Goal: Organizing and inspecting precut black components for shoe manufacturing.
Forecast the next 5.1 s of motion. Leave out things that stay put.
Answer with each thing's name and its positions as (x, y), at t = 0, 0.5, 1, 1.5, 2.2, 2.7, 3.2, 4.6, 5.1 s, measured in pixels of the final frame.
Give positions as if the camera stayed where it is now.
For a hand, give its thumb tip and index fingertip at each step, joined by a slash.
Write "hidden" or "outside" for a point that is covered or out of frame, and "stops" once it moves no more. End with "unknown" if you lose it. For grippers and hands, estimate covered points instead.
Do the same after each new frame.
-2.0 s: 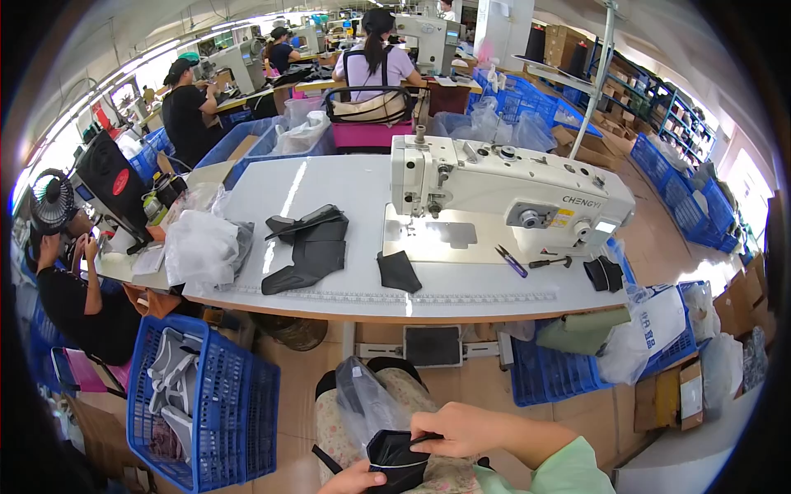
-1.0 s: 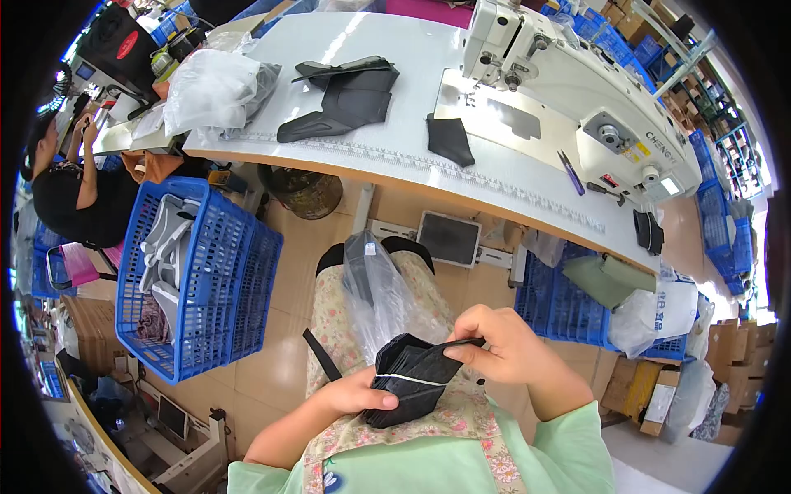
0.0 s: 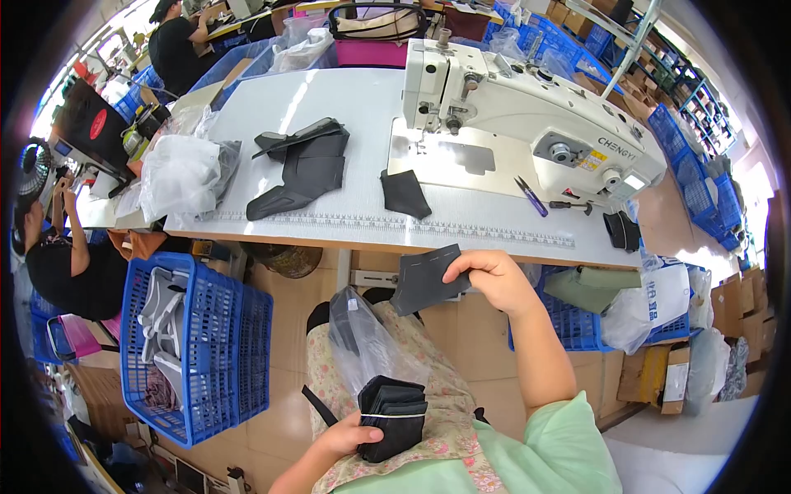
banded bundle of black pieces: (392, 419) (386, 417) (384, 416) (386, 417) (366, 388) (364, 390) (365, 392) (392, 422) (397, 445)
black precut shoe piece: (429, 279) (448, 278) (460, 262) (463, 268) (434, 320) (443, 339) (437, 359) (426, 371) (404, 400)
left hand: (379, 434)/(397, 411) (374, 431)/(391, 409) (372, 429)/(389, 408) (374, 429)/(391, 406) (338, 379)/(379, 370) (336, 382)/(379, 373) (334, 384)/(379, 376) (377, 421)/(405, 408) (378, 424)/(374, 405)
right hand: (472, 279)/(450, 279) (461, 268)/(458, 236) (474, 255)/(472, 223) (478, 259)/(474, 230) (470, 337)/(449, 284) (470, 337)/(454, 311) (461, 347)/(456, 332) (423, 353)/(404, 347) (412, 381)/(395, 376)

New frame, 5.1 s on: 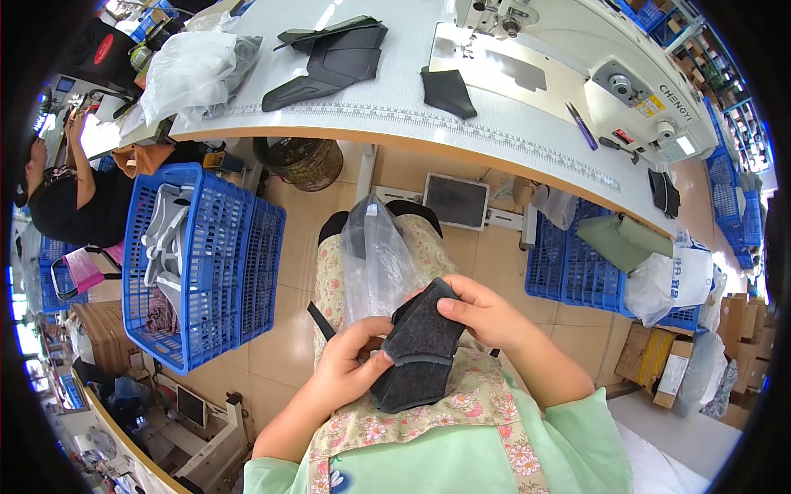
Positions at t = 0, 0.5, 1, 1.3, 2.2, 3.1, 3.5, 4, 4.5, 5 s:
banded bundle of black pieces: (410, 380) (404, 391) (405, 390) (407, 386) (404, 388) (410, 368) (416, 340) (418, 341) (416, 349) (411, 354)
black precut shoe piece: (425, 326) (411, 344) (420, 325) (443, 314) (426, 366) (432, 341) (436, 311) (434, 340) hidden hidden
left hand: (392, 352)/(390, 329) (372, 358)/(380, 345) (376, 366)/(370, 361) (381, 372)/(374, 369) (383, 373)/(373, 372) (385, 367)/(392, 341) (392, 329)/(382, 323) (382, 350)/(368, 346) (386, 358)/(369, 356) (382, 358)/(375, 345)
right hand: (439, 303)/(418, 296) (413, 323)/(418, 311) (426, 298)/(428, 297) (462, 288)/(456, 278) (425, 358)/(420, 340) (448, 341)/(437, 323) (452, 312)/(451, 300) (449, 337)/(448, 323) (438, 346)/(438, 315) (427, 360)/(425, 329)

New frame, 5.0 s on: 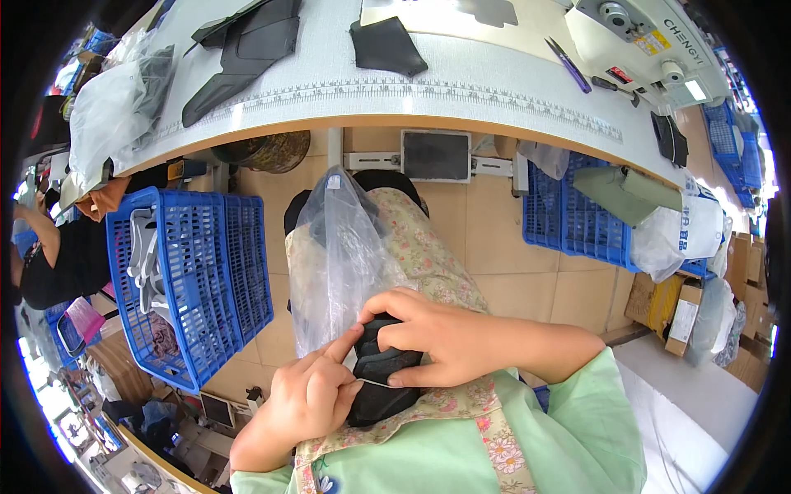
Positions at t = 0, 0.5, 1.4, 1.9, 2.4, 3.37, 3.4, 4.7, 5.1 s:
banded bundle of black pieces: (384, 373) (387, 369) (529, 68) stops
clear plastic bag: (340, 259) (340, 259) (339, 256) (344, 228) (352, 339) (346, 328) (340, 331) (415, 355) (415, 355)
banded bundle of rounded dark gray pieces: hidden hidden hidden hidden hidden (379, 359) (387, 369) (400, 263) (392, 264)
left hand: (355, 380)/(341, 375) (357, 380)/(343, 378) (294, 359)/(290, 326) (296, 331)/(296, 330) (230, 411)/(235, 395) (214, 372)/(231, 363) (209, 370)/(227, 361) (374, 292)/(362, 231) (365, 289)/(361, 237)
right hand: (400, 381)/(392, 350) (388, 373)/(369, 322) (549, 67)/(580, 56) (359, 290)/(341, 259) (459, 410)/(441, 406) (411, 348)/(388, 316) (423, 364)/(400, 322) (401, 311)/(413, 205) (396, 312)/(412, 195)

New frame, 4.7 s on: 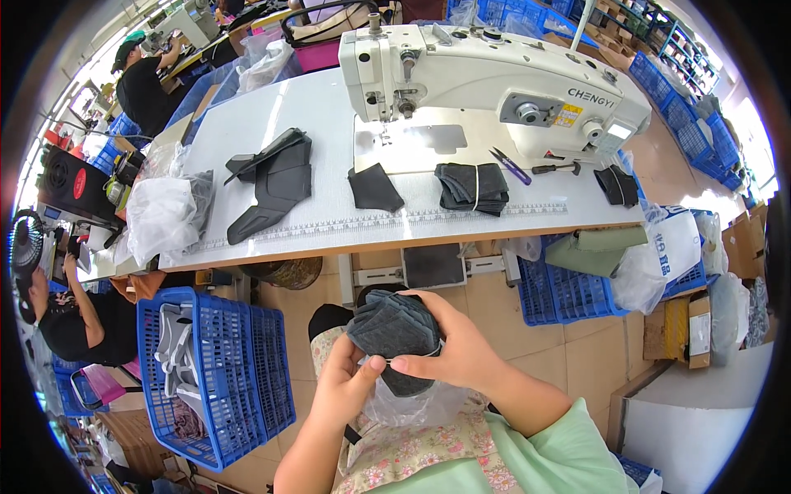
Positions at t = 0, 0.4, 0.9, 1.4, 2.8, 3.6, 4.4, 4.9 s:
clear plastic bag: (414, 403) (414, 403) (414, 403) (414, 403) (414, 403) (412, 346) (416, 337) (397, 352)
banded bundle of rounded dark gray pieces: (395, 338) (391, 341) (382, 338) (382, 340) (393, 326) (549, 188) (532, 182) (532, 182)
left hand: (381, 359)/(370, 323) (375, 358)/(370, 328) (355, 348)/(359, 325) (356, 351)/(362, 329) (375, 351)/(366, 325) (357, 394)/(357, 393) (325, 369)/(334, 369) (287, 361)/(303, 360)
right hand: (396, 363)/(399, 301) (395, 367)/(398, 295) (424, 329)/(396, 305) (405, 371)/(391, 305) (424, 349)/(412, 293) (564, 193)/(552, 182) (433, 396)/(425, 375) (413, 442)/(399, 428)

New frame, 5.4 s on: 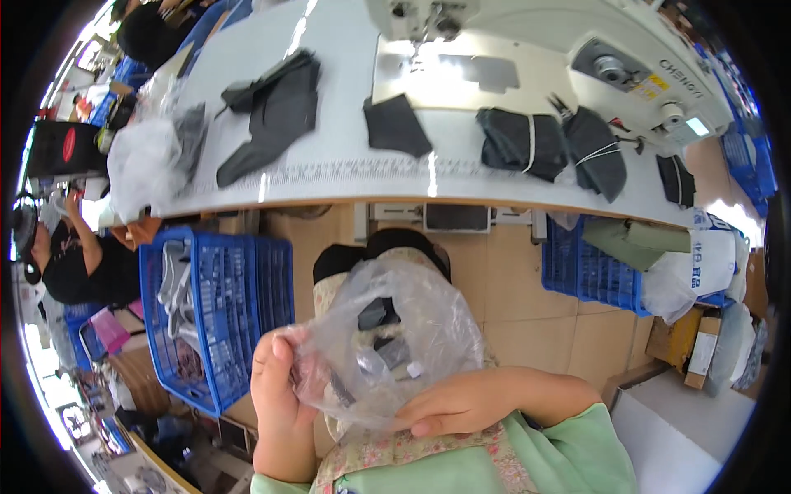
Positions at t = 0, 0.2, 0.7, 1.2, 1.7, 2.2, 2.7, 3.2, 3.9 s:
clear plastic bag: (389, 342) (379, 353) (389, 370) (376, 390) (370, 417) (459, 330) (431, 320) (394, 312) (387, 335)
thick banded bundle of dark pieces: (378, 314) (378, 314) (360, 297) (344, 320) (350, 338) (378, 343) (371, 343) (431, 323) (445, 333)
left hand: (268, 341)/(297, 337) (263, 359)/(296, 341) (331, 375)/(358, 350) (329, 430)/(362, 397) (320, 450)/(349, 415) (336, 310)/(345, 308) (308, 283)/(321, 294) (310, 300)/(300, 295) (353, 310)/(358, 304)
right hand: (419, 436)/(408, 433) (418, 434)/(401, 425) (374, 301)/(375, 291) (365, 321)/(366, 310) (364, 356)/(359, 348) (379, 339)/(379, 319) (370, 343)/(374, 305) (425, 340)/(448, 298) (432, 358)/(466, 296)

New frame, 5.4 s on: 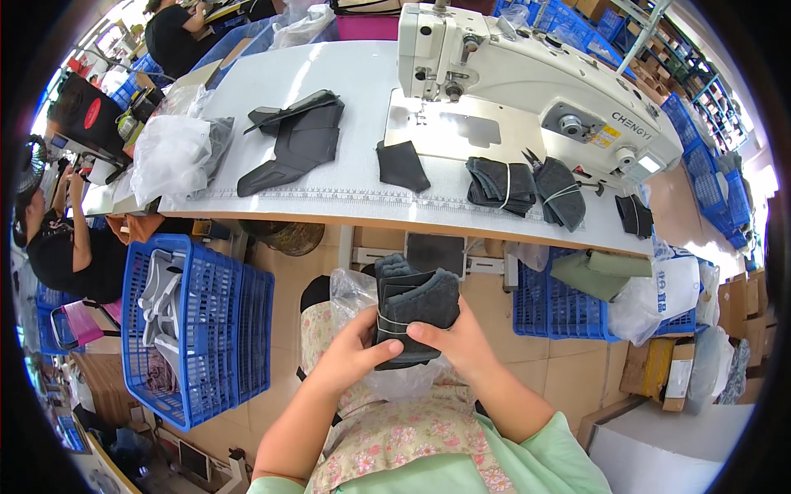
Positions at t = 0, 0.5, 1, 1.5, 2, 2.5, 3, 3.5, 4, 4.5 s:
thick banded bundle of dark pieces: (414, 311) (408, 318) (400, 318) (399, 312) (397, 310) (396, 315) (401, 328) (394, 330) (371, 326) (369, 324)
wide black precut shoe piece: hidden hidden hidden hidden hidden hidden (420, 328) (428, 313) (435, 232) (437, 226)
left hand: (401, 345)/(397, 307) (405, 358)/(393, 309) (402, 357)/(388, 310) (404, 354)/(386, 306) (405, 353)/(383, 302) (404, 360)/(384, 307) (387, 340)/(387, 309) (391, 348)/(386, 307) (367, 337)/(364, 312) (365, 339)/(360, 312)
right hand: (410, 329)/(416, 291) (412, 342)/(421, 282) (425, 334)/(439, 277) (429, 329)/(444, 303) (433, 357)/(434, 357) (428, 354)/(435, 342) (431, 329)/(441, 312) (446, 300)/(454, 290) (463, 259)/(455, 234) (455, 267)/(452, 251)

